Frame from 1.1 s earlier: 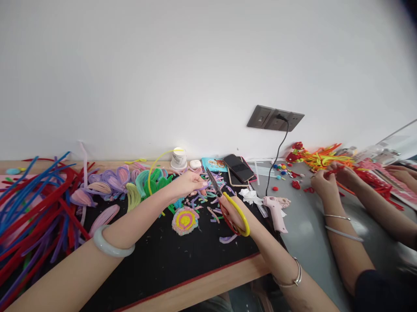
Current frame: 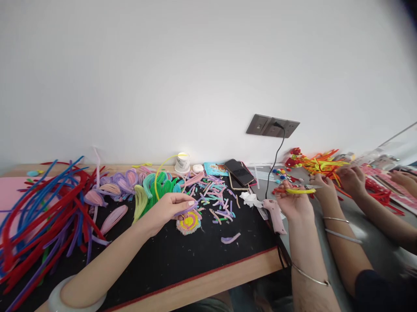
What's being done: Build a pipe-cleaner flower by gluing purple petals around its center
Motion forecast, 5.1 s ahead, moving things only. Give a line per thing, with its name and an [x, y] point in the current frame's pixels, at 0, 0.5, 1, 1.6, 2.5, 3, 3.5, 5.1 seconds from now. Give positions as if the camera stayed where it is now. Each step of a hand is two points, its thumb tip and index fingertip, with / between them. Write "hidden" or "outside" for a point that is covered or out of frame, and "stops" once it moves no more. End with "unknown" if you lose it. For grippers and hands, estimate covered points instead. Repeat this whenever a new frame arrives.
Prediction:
yellow-handled scissors: [296, 191] [293, 191] [368, 211] stops
purple pipe-cleaner petal: [187, 208] [181, 215] [183, 214] [187, 221] [168, 206] [169, 200] [173, 206] [175, 209]
pink hot glue gun: [274, 213] [274, 213] [274, 213] [274, 213] [274, 213] [276, 209] hidden [209, 212]
left hand: [195, 203]/[195, 205] [189, 208]/[189, 209] [189, 210]/[190, 209] [198, 223]/[198, 218] [184, 215]/[188, 212] [177, 212]/[175, 221] [179, 216]/[173, 228] [179, 219]/[175, 231]
right hand: [301, 185]/[290, 182] [298, 181]/[285, 181] [321, 197]/[340, 192] [200, 219]/[205, 231] [247, 218]/[242, 215] [274, 215]/[281, 216] unknown

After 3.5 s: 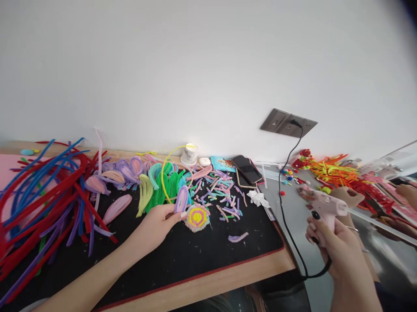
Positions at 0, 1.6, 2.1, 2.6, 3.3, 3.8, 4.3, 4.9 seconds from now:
purple pipe-cleaner petal: [182, 200] [184, 204] [185, 206] [184, 203] [185, 201] [207, 196] [208, 193] [213, 184]
pink hot glue gun: hidden [220, 211] [230, 212] [233, 206] [237, 199] [245, 203] stops
left hand: [189, 212]/[182, 224] [189, 215]/[183, 226] [187, 216]/[173, 226] [187, 215]/[178, 226] [188, 212]/[183, 225] [204, 221]/[201, 235] [201, 213]/[200, 228] [192, 201]/[194, 205]

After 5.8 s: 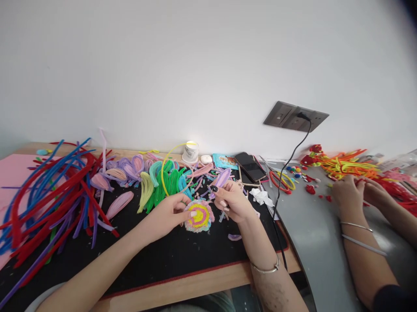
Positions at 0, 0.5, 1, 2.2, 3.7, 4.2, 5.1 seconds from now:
purple pipe-cleaner petal: [222, 180] [225, 181] [215, 182] [207, 186] [202, 190] [201, 189] [205, 220]
yellow and pink spiral flower center: [199, 216] [198, 216] [197, 214] [194, 215] [192, 215] [191, 216] [187, 205]
left hand: [196, 213]/[191, 211] [197, 213]/[191, 211] [195, 211]/[190, 208] [197, 210]/[195, 209] [196, 206]/[189, 207] [196, 205]/[188, 209] [179, 209]/[186, 209]
right hand: [213, 190]/[223, 199] [215, 186]/[215, 186] [206, 192]/[211, 194] [200, 196]/[199, 195] [197, 197]/[196, 199] [195, 198]/[194, 199] [194, 209]/[191, 204]

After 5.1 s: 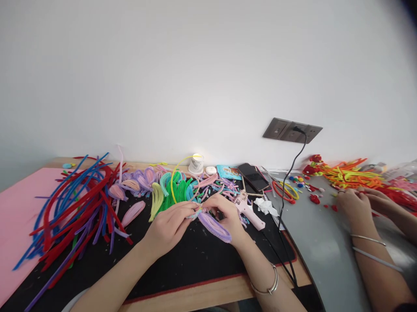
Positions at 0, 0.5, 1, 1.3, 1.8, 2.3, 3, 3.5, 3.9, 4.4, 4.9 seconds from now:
purple pipe-cleaner petal: [214, 226] [212, 208] [209, 195] [208, 195] [211, 199] [210, 201] [212, 200] [209, 201] stops
yellow and pink spiral flower center: [197, 211] [197, 214] [198, 218] [197, 220] [199, 224] [198, 227] stops
left hand: [189, 216]/[196, 216] [192, 214]/[196, 211] [196, 210]/[195, 208] [198, 210]/[195, 208] [201, 213]/[197, 213] [201, 215]/[197, 214] [201, 214]/[197, 215] [201, 216]/[197, 215] [204, 218]/[198, 216] stops
right hand: [203, 216]/[201, 211] [203, 211]/[204, 213] [202, 205]/[206, 208] [203, 206]/[207, 209] [203, 206]/[203, 205] [202, 209]/[201, 208] [204, 209]/[209, 210] [201, 212]/[201, 210] [200, 212]/[202, 212] [204, 205]/[205, 208] [204, 206]/[204, 208]

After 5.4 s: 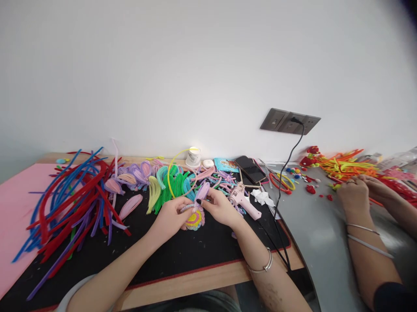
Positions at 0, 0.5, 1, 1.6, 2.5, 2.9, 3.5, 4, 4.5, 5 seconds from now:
right hand: [199, 202]/[193, 199] [197, 204]/[195, 200] [200, 204]/[193, 202] [197, 204]/[194, 201] [204, 191]/[197, 191] [206, 189]/[198, 190] [204, 190]/[198, 190] [200, 198]/[199, 198] [200, 198]/[196, 195] [201, 197]/[198, 199]

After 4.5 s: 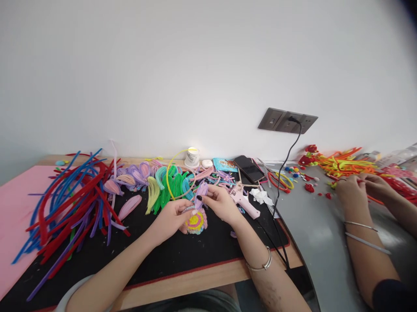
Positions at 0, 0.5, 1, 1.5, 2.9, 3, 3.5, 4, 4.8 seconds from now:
purple pipe-cleaner petal: [201, 194] [198, 191] [185, 183] [183, 180] [183, 178] [184, 178] [208, 178] [190, 169] [196, 164]
pink hot glue gun: [243, 200] [243, 200] [239, 195] [247, 189] [238, 187] [239, 186] [239, 185] [246, 181] [238, 185]
yellow and pink spiral flower center: [195, 221] [195, 217] [192, 205] [191, 201] [193, 201] [192, 201] [213, 207] [196, 191] [206, 190]
left hand: [198, 210]/[196, 212] [196, 206]/[194, 208] [189, 198]/[187, 195] [189, 198]/[191, 194] [190, 199]/[194, 196] [190, 198]/[194, 195] [212, 200]/[217, 200] [196, 190]/[199, 186] [204, 188]/[206, 183]
right hand: [198, 197]/[194, 195] [199, 197]/[196, 199] [244, 199]/[244, 190] [248, 198]/[248, 190] [235, 195]/[233, 195] [236, 194]/[235, 196] [233, 190]/[236, 197] [238, 188]/[244, 196] [231, 191]/[233, 196]

